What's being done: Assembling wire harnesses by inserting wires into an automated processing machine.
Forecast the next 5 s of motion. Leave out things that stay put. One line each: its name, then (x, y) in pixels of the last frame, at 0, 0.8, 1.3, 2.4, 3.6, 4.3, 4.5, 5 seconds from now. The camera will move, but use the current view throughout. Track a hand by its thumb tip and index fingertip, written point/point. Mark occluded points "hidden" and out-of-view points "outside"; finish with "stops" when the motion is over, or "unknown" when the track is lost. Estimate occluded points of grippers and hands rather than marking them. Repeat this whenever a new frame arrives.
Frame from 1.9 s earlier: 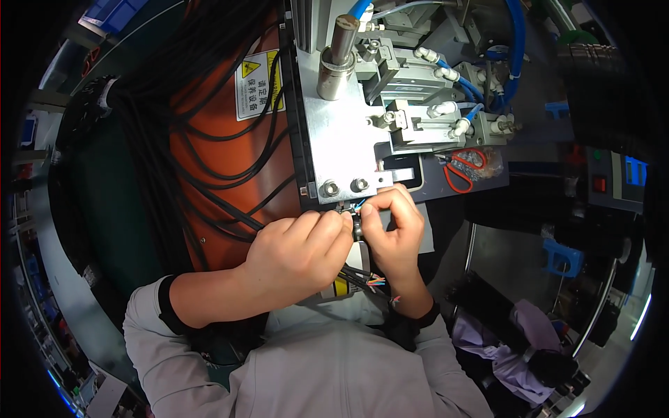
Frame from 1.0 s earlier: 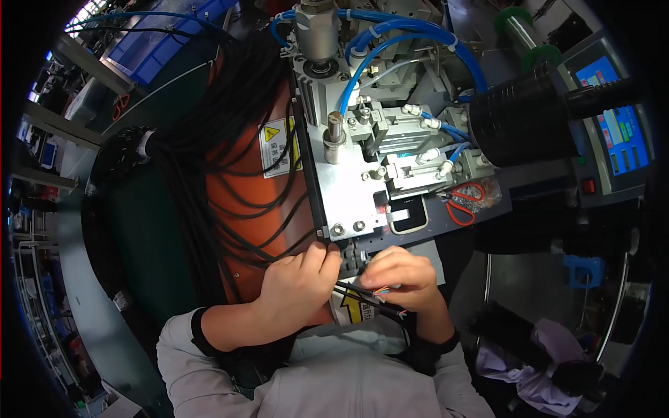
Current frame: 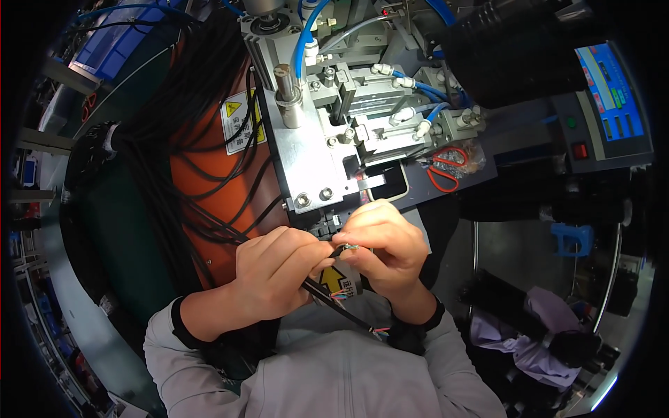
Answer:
bunch of black cables with stripped colored wire ends: (228, 232) (233, 237) (238, 243) (233, 236) (235, 240) (230, 241) (224, 241) (222, 244)
left hand: (328, 254)/(324, 244) (317, 263)/(338, 238) (316, 250)/(326, 227) (326, 255)/(334, 237) (320, 251)/(341, 234) (318, 240)/(328, 222) (312, 240)/(325, 222) (311, 248)/(319, 230)
right hand: (335, 249)/(347, 234) (359, 246)/(366, 243) (351, 220)/(355, 222) (346, 267)/(354, 244) (351, 226)/(360, 226) (347, 219)/(350, 220) (343, 211)/(347, 214) (356, 276)/(361, 266)

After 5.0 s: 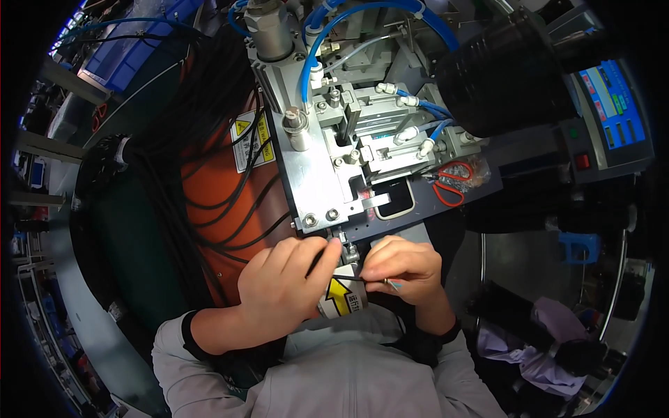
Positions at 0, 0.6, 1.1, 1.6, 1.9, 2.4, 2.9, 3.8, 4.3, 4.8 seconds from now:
bunch of black cables with stripped colored wire ends: (232, 257) (233, 265) (239, 272) (238, 278) (241, 288) (239, 281) (185, 254) stops
bunch of black cables with metal connector ends: (207, 94) (207, 94) (207, 94) (207, 94) (207, 94) (207, 94) (207, 94) (221, 65) (201, 49) (114, 118)
left hand: (318, 263)/(326, 246) (330, 267)/(332, 257) (329, 277)/(338, 266) (324, 274)/(340, 253) (324, 267)/(337, 244) (325, 256)/(331, 240) (292, 256)/(298, 236) (257, 64)/(240, 55) (221, 40)/(216, 44) (109, 103)/(114, 89)
right hand: (362, 290)/(366, 281) (347, 257)/(361, 238) (352, 260)/(360, 249) (362, 252)/(368, 248) (355, 234)/(360, 236) (352, 231)/(356, 233) (375, 223)/(378, 226) (299, 319)/(294, 312) (303, 314)/(299, 308) (317, 316)/(317, 306)

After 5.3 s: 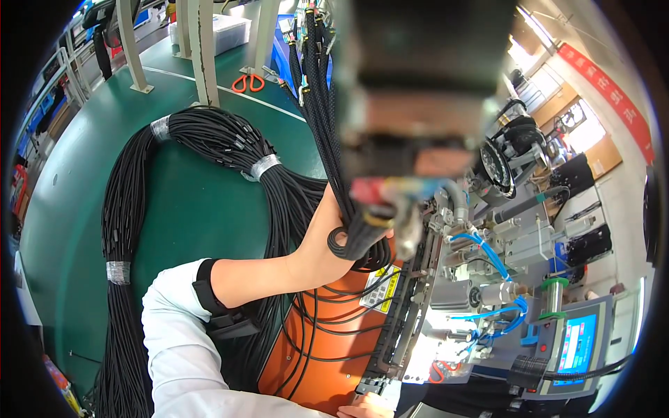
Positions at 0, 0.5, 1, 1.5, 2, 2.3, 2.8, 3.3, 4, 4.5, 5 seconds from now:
bunch of black cables with stripped colored wire ends: (272, 313) (272, 313) (270, 311) (214, 288) (356, 362) (344, 354) (372, 372) (365, 369) (354, 362) (349, 360) (344, 356)
bunch of black cables with metal connector ends: (350, 204) (383, 113) (363, 193) stops
left hand: (386, 218)/(378, 172) (403, 122)/(370, 81) (282, 299)/(255, 247) (222, 280)/(210, 252) (343, 381)/(368, 371) (346, 388)/(366, 385) (377, 407)/(383, 402) (383, 399)/(395, 393) (385, 396)/(391, 389) (384, 399)/(381, 393) (379, 396)/(382, 392)
right hand: (333, 415)/(337, 410) (329, 411)/(332, 407) (283, 407)/(287, 378) outside/(276, 402) (349, 397)/(324, 382) (389, 406)/(387, 396) (381, 412)/(397, 405) (391, 400)/(405, 396) (394, 392)/(406, 394) (390, 404)/(404, 398) (395, 394)/(407, 392)

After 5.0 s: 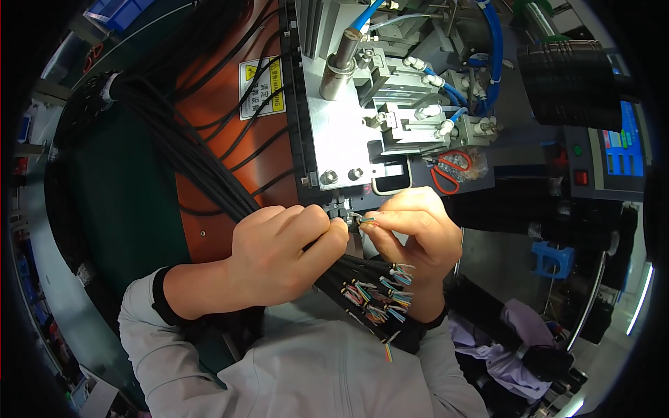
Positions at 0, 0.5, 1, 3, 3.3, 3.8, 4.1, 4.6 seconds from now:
left hand: (335, 240)/(330, 230) (336, 253)/(339, 220) (325, 241)/(345, 212) (335, 237)/(338, 213) (333, 242)/(335, 218) (337, 254)/(342, 219) (332, 242)/(350, 220) (326, 229)/(336, 212)
right hand: (357, 226)/(368, 216) (364, 233)/(377, 229) (359, 203)/(367, 207) (352, 217)/(363, 205) (344, 236)/(354, 213) (366, 236)/(376, 226) (366, 209)/(374, 213) (356, 202)/(360, 206)

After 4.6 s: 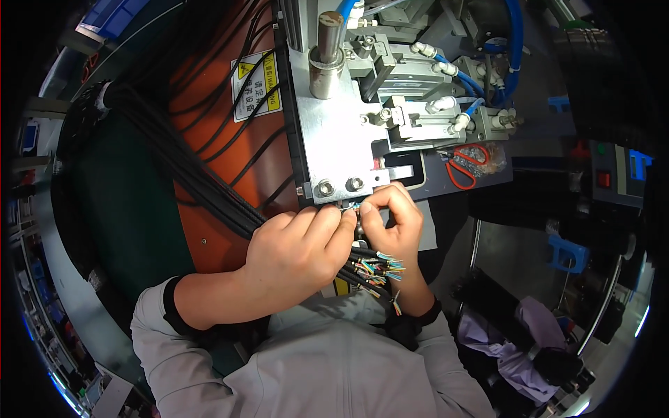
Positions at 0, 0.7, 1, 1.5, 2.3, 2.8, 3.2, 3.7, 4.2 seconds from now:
left hand: (330, 234)/(340, 215) (322, 241)/(331, 218) (337, 251)/(350, 228) (333, 249)/(336, 226) (329, 243)/(340, 230) (329, 252)/(352, 224) (323, 243)/(345, 214) (331, 230)/(338, 217) (317, 235)/(326, 215)
right hand: (363, 203)/(368, 207) (362, 252)/(363, 242) (362, 244)/(367, 231) (347, 236)/(359, 223) (370, 232)/(386, 229) (372, 215)/(379, 214) (367, 209)/(370, 213) (362, 204)/(363, 205) (357, 204)/(363, 198)

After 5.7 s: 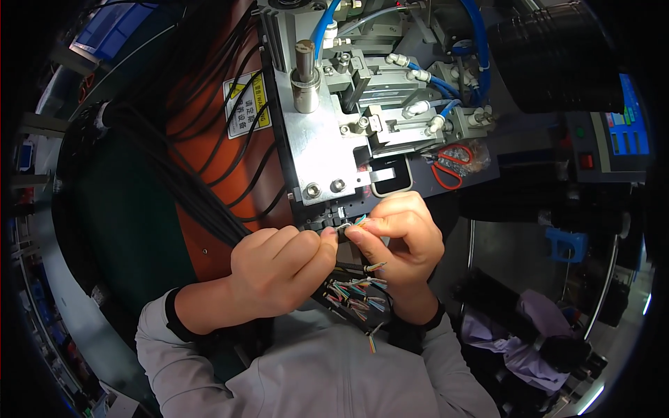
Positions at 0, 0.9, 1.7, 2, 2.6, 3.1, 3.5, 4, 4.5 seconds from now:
left hand: (323, 258)/(329, 236) (317, 242)/(327, 221) (306, 239)/(307, 225) (342, 261)/(345, 234) (330, 250)/(328, 219) (321, 253)/(326, 237) (332, 263)/(333, 228) (323, 244)/(346, 227) (320, 236)/(333, 220)
right hand: (346, 233)/(361, 228) (351, 215)/(355, 216) (354, 240)/(359, 223) (358, 252)/(359, 239) (342, 245)/(345, 226) (343, 238)/(354, 222) (358, 240)/(373, 234) (355, 218)/(363, 219) (352, 212)/(359, 213)

